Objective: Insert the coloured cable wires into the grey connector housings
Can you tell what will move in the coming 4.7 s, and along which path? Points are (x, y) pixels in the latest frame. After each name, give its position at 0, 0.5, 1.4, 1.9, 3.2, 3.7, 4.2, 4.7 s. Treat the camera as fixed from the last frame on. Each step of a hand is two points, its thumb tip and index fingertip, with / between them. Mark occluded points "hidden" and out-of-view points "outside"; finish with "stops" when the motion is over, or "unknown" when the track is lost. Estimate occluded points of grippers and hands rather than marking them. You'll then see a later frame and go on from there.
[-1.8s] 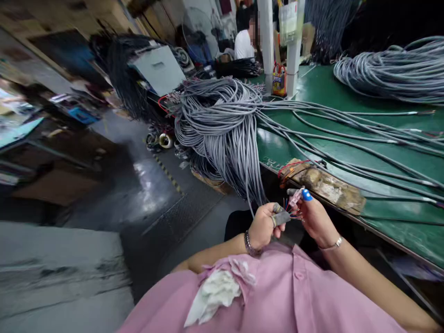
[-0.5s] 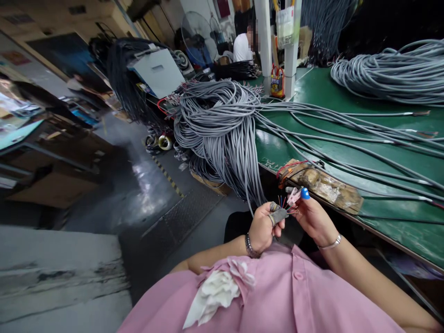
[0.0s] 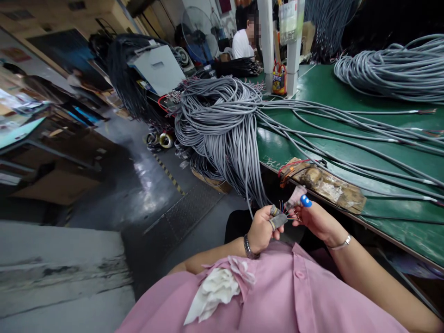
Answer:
left hand: (286, 216)/(280, 221) (293, 224)/(288, 229) (285, 215)/(284, 222) (284, 214)/(282, 222) (288, 214)/(286, 220) stops
right hand: (300, 198)/(291, 207) (294, 218)/(291, 219) (287, 211)/(289, 217) (313, 197)/(297, 205) (304, 192)/(296, 196) (308, 188)/(294, 195) stops

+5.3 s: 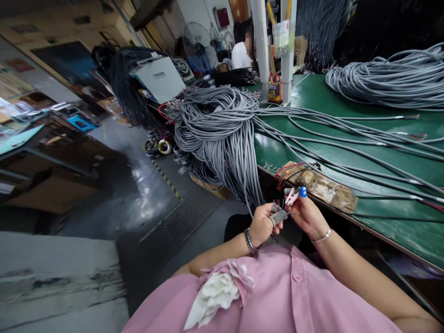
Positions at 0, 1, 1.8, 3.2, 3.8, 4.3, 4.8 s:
grey cable with fanned coloured wires: (280, 208) (278, 207) (279, 207) (278, 216) (273, 213) (270, 214) (273, 216)
left hand: (287, 212)/(283, 218) (282, 210)/(279, 218) (284, 211)/(281, 217) (284, 217)/(283, 226) (276, 215)/(277, 222) (276, 216)/(276, 225) (280, 220)/(282, 227)
right hand: (301, 190)/(291, 196) (300, 191)/(291, 199) (300, 189)/(290, 194) (287, 218)/(289, 220) (282, 213)/(283, 216) (275, 211)/(276, 213) (280, 212)/(283, 218)

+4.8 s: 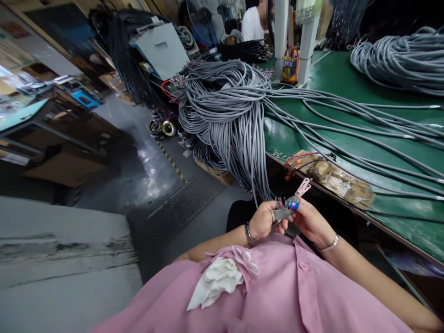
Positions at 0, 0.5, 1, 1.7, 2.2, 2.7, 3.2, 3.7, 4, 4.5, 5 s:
grey cable with fanned coloured wires: (282, 206) (284, 205) (291, 197) (291, 206) (289, 200) (288, 204) (287, 198) (287, 199) (286, 199) (286, 196) (283, 198)
left hand: (289, 211)/(290, 218) (288, 208)/(285, 215) (298, 202)/(297, 207) (295, 212)/(292, 217) (295, 205)/(293, 210) (293, 208)/(290, 213) (292, 201)/(290, 207) (292, 202)/(291, 208) (289, 203)/(288, 209) (290, 197)/(288, 203) (285, 200)/(283, 205)
right hand: (290, 203)/(292, 209) (314, 191)/(301, 199) (316, 184)/(300, 193) (320, 182)/(302, 189) (315, 183)/(301, 188) (321, 181)/(302, 188) (312, 186)/(305, 192) (316, 181)/(303, 187) (313, 184)/(302, 186) (312, 184)/(304, 186) (318, 182)/(303, 186)

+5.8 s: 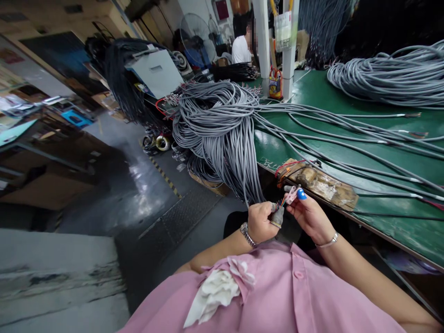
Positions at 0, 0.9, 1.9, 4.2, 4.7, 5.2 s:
grey cable with fanned coloured wires: (279, 207) (269, 209) hidden hidden hidden hidden
bunch of grey cables with coloured wire ends: (341, 166) (341, 166) (343, 150) hidden (220, 226) (230, 213)
left hand: (281, 213)/(280, 215) (273, 215)/(270, 220) (296, 153)/(302, 134) outside/(64, 102) (233, 246)/(236, 245) (247, 215)/(261, 211)

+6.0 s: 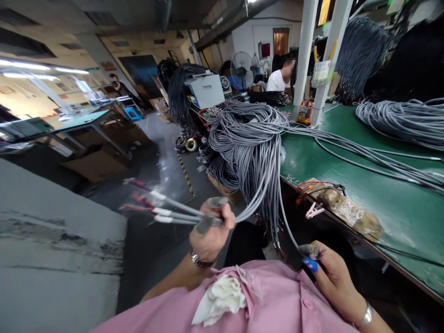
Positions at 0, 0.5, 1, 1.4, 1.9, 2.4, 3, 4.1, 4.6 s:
bunch of grey cables with coloured wire ends: (205, 218) (120, 225) (215, 228) (264, 229) (263, 230) (276, 221) (259, 223) (287, 228) (288, 225)
left hand: (210, 220)/(223, 205) (93, 214)/(113, 209) (211, 207)/(228, 206) (270, 227)/(280, 214) (260, 212)/(278, 210) unknown

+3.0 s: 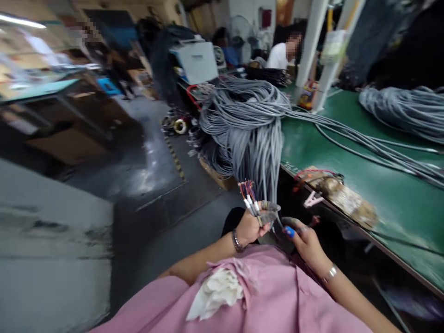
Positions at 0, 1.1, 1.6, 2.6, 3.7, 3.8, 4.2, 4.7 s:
bunch of grey cables with coloured wire ends: (257, 211) (285, 216) (287, 213) (281, 210) (286, 214) (287, 215) (285, 213) (283, 213)
left hand: (275, 211)/(278, 212) (300, 232)/(290, 231) (302, 226)/(295, 235) (295, 216)/(291, 227) (301, 227)/(292, 230) (301, 230)/(292, 231) (299, 227)/(292, 229) (298, 221)/(290, 224)
right hand: (288, 231)/(282, 222) (295, 220)/(297, 222) (304, 222)/(304, 225) (301, 218)/(301, 222) (304, 218)/(305, 221) (302, 219)/(303, 222) (307, 217)/(303, 221) (305, 222)/(305, 224)

